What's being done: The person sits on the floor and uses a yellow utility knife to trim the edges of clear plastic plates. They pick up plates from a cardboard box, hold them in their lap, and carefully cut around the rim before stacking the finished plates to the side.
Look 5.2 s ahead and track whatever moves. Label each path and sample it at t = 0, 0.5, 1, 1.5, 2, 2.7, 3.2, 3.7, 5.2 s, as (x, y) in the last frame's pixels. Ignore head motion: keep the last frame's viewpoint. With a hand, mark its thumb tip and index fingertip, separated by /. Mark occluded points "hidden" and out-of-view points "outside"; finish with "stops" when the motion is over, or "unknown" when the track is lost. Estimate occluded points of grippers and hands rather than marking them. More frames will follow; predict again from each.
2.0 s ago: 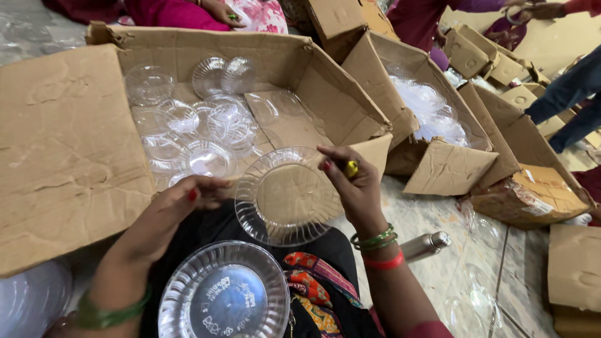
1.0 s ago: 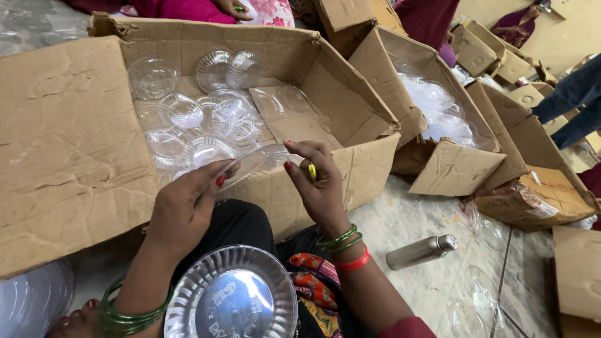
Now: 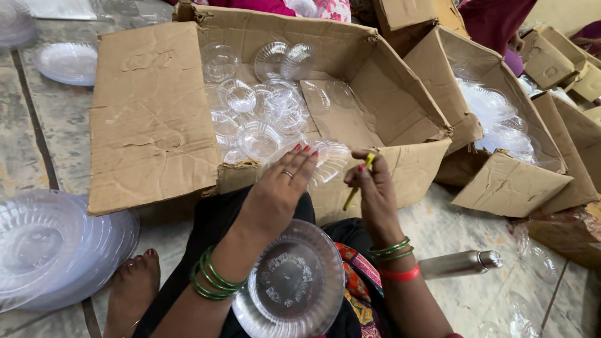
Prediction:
yellow utility knife: (361, 178) (355, 192) (350, 186) (343, 182) (351, 187) (346, 187) (346, 189) (334, 184) (371, 181)
clear plastic plate: (310, 167) (313, 165) (313, 168) (312, 167) (314, 168) (311, 169) (312, 169) (311, 170) (323, 174)
left hand: (299, 182)/(312, 155) (318, 188)/(328, 162) (316, 184)/(322, 159) (311, 184)/(318, 159) (315, 189)/(324, 167) (311, 186)/(320, 162) (312, 186)/(320, 161) (307, 184)/(315, 157) (312, 190)/(324, 167)
right hand: (360, 166)/(354, 154) (355, 188)/(349, 179) (339, 190)/(340, 169) (329, 183)/(326, 169) (343, 193)/(339, 161) (338, 183)/(336, 167) (337, 184)/(337, 159) (318, 189)/(323, 180) (371, 154)/(369, 157)

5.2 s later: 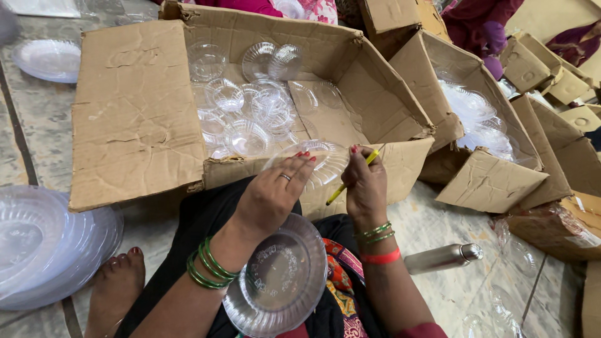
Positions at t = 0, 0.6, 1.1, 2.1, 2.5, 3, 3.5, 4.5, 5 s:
yellow utility knife: (355, 175) (372, 170) (392, 177) (337, 180) (346, 182) (359, 185) (365, 192) (370, 195) (375, 195)
clear plastic plate: (308, 167) (330, 141) (349, 153) hidden hidden hidden hidden hidden hidden
small stack of clear plates: (275, 272) (275, 272) (272, 276) (286, 202) (289, 203) (299, 208) (296, 205) (299, 210) (300, 211)
left hand: (298, 183)/(308, 160) (292, 172)/(274, 134) (296, 254)/(306, 237) (257, 156)/(256, 174) (275, 188)/(276, 177) (280, 191)/(282, 180) (273, 189)/(278, 178) (279, 189)/(280, 182) (281, 186)/(282, 184)
right hand: (355, 149)/(353, 152) (372, 143)/(371, 147) (391, 155)/(391, 157) (318, 179)/(321, 176) (323, 178)/(324, 170) (338, 179)/(333, 168) (344, 191)/(340, 173) (345, 200)/(347, 185) (357, 195)/(351, 188)

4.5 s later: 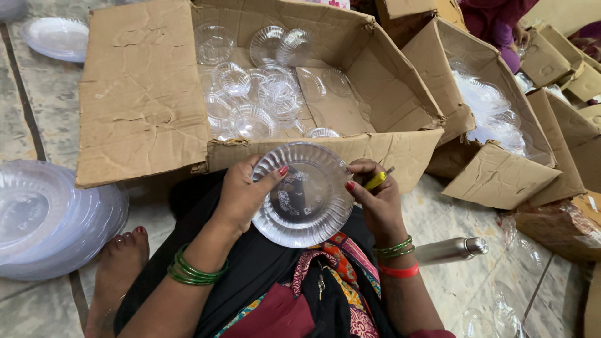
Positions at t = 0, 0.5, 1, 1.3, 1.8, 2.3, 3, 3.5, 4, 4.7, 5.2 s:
yellow utility knife: (375, 182) (380, 182) (380, 184) (390, 180) (381, 190) (367, 202) (368, 210) (372, 215) (369, 203) (373, 207) (369, 215)
small stack of clear plates: (301, 194) (303, 195) (307, 198) (307, 207) (300, 219) (296, 228) (298, 228) (299, 224) (299, 225) (301, 220) (300, 215)
left hand: (282, 172)/(284, 166) (285, 170)/(286, 168) (289, 177)/(289, 169) (289, 183)/(289, 172) (289, 189)/(293, 174) (289, 195)/(296, 185) (291, 195)/(297, 185) (288, 190)/(294, 180) (289, 191)/(294, 182) (290, 188)/(294, 179) (289, 184)/(291, 175)
right hand: (349, 186)/(351, 172) (361, 181)/(355, 175) (361, 174)/(359, 175) (374, 168)/(369, 169) (376, 234)/(364, 186) (364, 260)/(364, 209) (372, 261)/(367, 218) (368, 253)/(354, 210) (365, 269)/(362, 181) (364, 252)/(369, 210) (367, 239)/(350, 208)

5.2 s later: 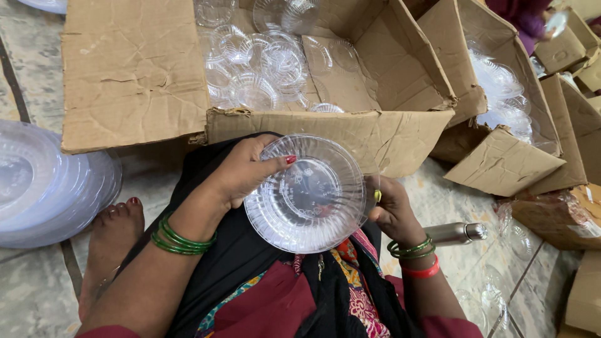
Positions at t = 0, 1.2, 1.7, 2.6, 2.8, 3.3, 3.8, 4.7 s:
yellow utility knife: (377, 196) (377, 187) (376, 199) (359, 152) (352, 146) (389, 170) (383, 164) (357, 169)
small stack of clear plates: (305, 193) (304, 203) (303, 194) (315, 217) (312, 216) (316, 206) (318, 186) (300, 187)
left hand: (293, 160)/(295, 151) (294, 168)/(296, 157) (292, 159)/(294, 151) (310, 186)/(306, 176) (306, 183)/(303, 175) (299, 172)/(297, 163) (297, 165)/(291, 152) (283, 165)/(277, 153)
right hand: (375, 222)/(356, 188) (368, 245)/(375, 194) (366, 229)/(362, 196) (343, 160)/(348, 169) (334, 157)/(338, 162) (381, 173)/(368, 177) (376, 161)/(362, 155) (332, 177)/(331, 162)

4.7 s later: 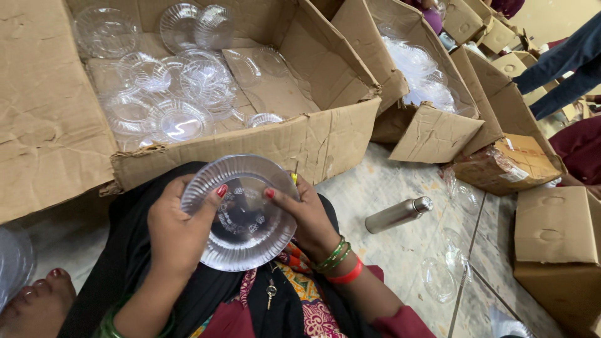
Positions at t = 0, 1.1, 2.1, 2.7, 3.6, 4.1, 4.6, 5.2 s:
yellow utility knife: (294, 179) (308, 182) (306, 208) (308, 199) (313, 178) (313, 180) (315, 184) (320, 183)
small stack of clear plates: (240, 212) (260, 203) (274, 182) (284, 183) outside outside outside outside
tall stack of clear plates: (11, 263) (11, 263) (11, 263) (11, 263) (11, 263) (11, 263) outside outside
left hand: (216, 194)/(207, 183) (215, 190)/(224, 178) (256, 206)/(248, 180) (248, 202)/(250, 164) outside outside outside outside
right hand: (271, 194)/(268, 178) (291, 191)/(284, 182) (304, 176)/(292, 170) (307, 176)/(293, 168) (307, 154)/(303, 155) (305, 161)/(305, 163) (315, 158)/(312, 163) (323, 158)/(322, 166)

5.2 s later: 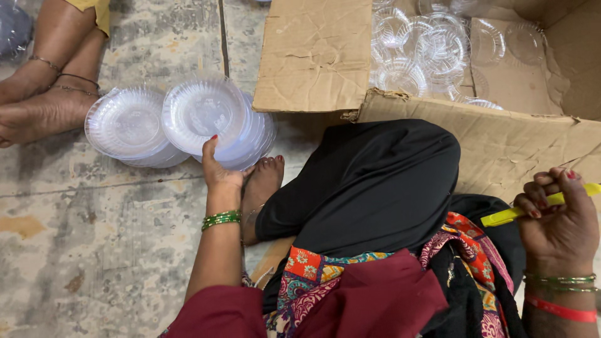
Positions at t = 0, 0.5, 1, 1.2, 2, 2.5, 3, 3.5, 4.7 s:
yellow utility knife: (543, 204) (543, 204) (545, 195) (547, 187) (516, 204) (549, 164) (567, 107) outside (580, 174)
small stack of clear plates: (205, 115) (205, 102) (206, 60) (205, 59) hidden hidden hidden hidden hidden
tall stack of clear plates: (224, 130) (224, 115) (221, 69) (221, 64) (231, 75) (232, 60) (230, 60) (322, 17) hidden
left hand: (213, 132)/(224, 129) (213, 113)/(224, 109) (219, 61)/(226, 56) (220, 61)/(226, 57) (277, 125)/(276, 131) (256, 58)/(255, 63) (202, 2)/(191, 8) (387, 44)/(384, 19) (458, 112)/(450, 92)
right hand: (569, 178)/(559, 186) (561, 180)/(558, 188) (565, 168)/(561, 175) (566, 163)/(561, 165) (533, 180)/(527, 183) (581, 140)/(568, 135) outside outside outside

